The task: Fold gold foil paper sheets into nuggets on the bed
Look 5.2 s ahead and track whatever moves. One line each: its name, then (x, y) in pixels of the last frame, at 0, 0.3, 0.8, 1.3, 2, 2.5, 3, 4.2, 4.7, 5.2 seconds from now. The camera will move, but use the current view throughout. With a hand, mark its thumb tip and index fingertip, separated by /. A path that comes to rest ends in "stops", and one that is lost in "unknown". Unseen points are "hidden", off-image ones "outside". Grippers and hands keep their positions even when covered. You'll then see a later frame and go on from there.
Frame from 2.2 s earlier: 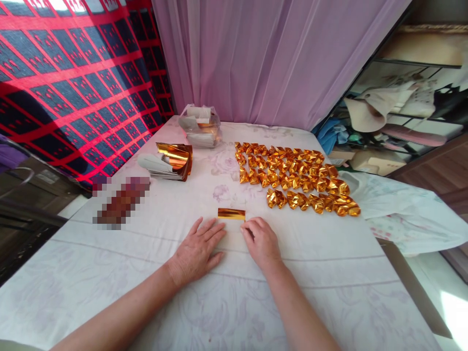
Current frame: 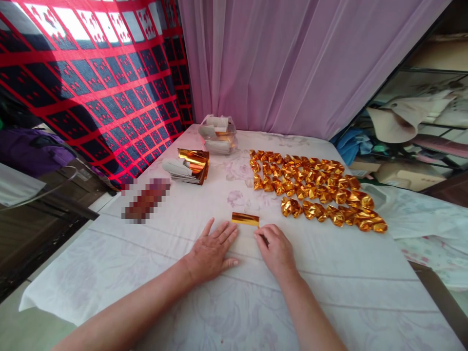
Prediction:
left hand: (240, 262)/(240, 232) (242, 258)/(239, 231) (246, 259)/(246, 232) (243, 258)/(244, 231) (244, 255)/(243, 231) (241, 252)/(243, 230) (242, 252)/(246, 233) (236, 233)/(236, 222) (239, 236)/(236, 224) (234, 227)/(236, 228)
right hand: (259, 232)/(255, 237) (258, 232)/(255, 236) (258, 233)/(255, 236) (254, 234)/(248, 223) (252, 250)/(252, 228) (249, 254)/(249, 232) (253, 250)/(253, 228) (255, 235)/(253, 221) (257, 233)/(255, 229) (255, 239)/(256, 245)

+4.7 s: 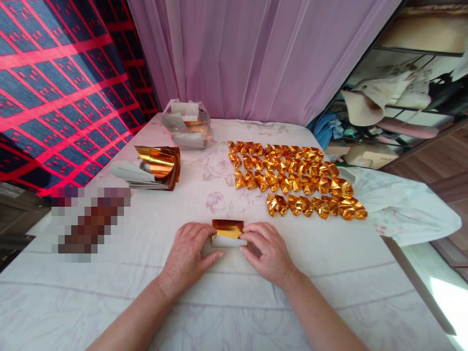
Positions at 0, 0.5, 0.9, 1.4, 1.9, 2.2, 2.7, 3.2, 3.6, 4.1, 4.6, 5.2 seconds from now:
gold foil sheet with white back: (228, 233) (228, 240) (229, 243) (230, 244) (229, 245) (231, 244) (227, 238) (212, 232) (212, 229) (227, 247) (234, 244) (237, 244)
left hand: (222, 251)/(217, 235) (215, 242)/(218, 240) (217, 251)/(218, 239) (217, 252)/(219, 239) (217, 251)/(220, 238) (217, 248)/(219, 235) (223, 255)/(227, 239) (231, 264)/(227, 251) (219, 251)/(217, 248) (216, 254)/(218, 256) (213, 245)/(214, 223) (231, 270)/(232, 246)
right hand: (243, 244)/(240, 240) (241, 253)/(242, 260) (249, 233)/(246, 223) (248, 235)/(245, 234) (248, 237)/(244, 234) (249, 235)/(247, 231) (247, 237)/(246, 233) (240, 247)/(230, 244) (234, 256)/(220, 252) (252, 239)/(247, 232) (247, 235)/(251, 245) (257, 238)/(251, 233)

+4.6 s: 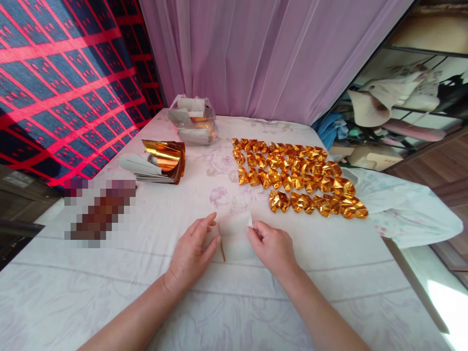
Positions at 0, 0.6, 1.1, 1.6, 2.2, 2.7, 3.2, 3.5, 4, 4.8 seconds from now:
left hand: (216, 236)/(218, 215) (233, 260)/(234, 239) (231, 262)/(237, 241) (233, 263)/(234, 244) (226, 243)/(228, 243) (230, 252)/(241, 240) (245, 282)/(250, 250) stops
right hand: (249, 228)/(252, 239) (259, 232)/(252, 227) (264, 247)/(248, 242) (254, 254)/(245, 246) (254, 240)/(251, 243) (254, 234)/(253, 242) stops

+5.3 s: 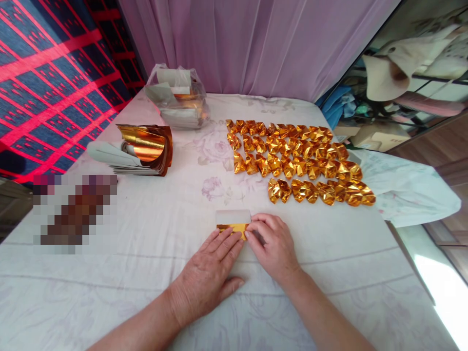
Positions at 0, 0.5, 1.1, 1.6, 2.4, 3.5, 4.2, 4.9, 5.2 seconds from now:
left hand: (239, 278)/(245, 243) (241, 276)/(245, 241) (242, 277)/(246, 242) (240, 274)/(244, 241) (220, 272)/(222, 242) (236, 274)/(235, 232) (238, 275)/(235, 233) (235, 272)/(237, 236) (235, 272)/(237, 236)
right hand: (249, 229)/(247, 231) (247, 234)/(247, 231) (248, 233)/(246, 231) (244, 232)/(246, 229) (246, 232)/(246, 229) (239, 252)/(233, 230) (241, 262)/(238, 231) (245, 260)/(241, 232) (244, 264)/(240, 236)

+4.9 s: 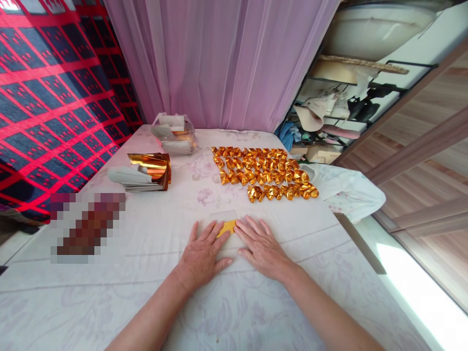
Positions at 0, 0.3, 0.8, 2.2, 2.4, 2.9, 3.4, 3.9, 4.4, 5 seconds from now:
left hand: (231, 260)/(230, 232) (231, 260)/(230, 232) (221, 258)/(223, 234) (217, 238)/(217, 238) (213, 238)/(215, 236) (211, 236)/(213, 236) stops
right hand: (238, 249)/(233, 228) (238, 252)/(232, 231) (240, 246)/(234, 230) (220, 239)/(217, 237) (220, 237)/(218, 238) (222, 232)/(223, 237) stops

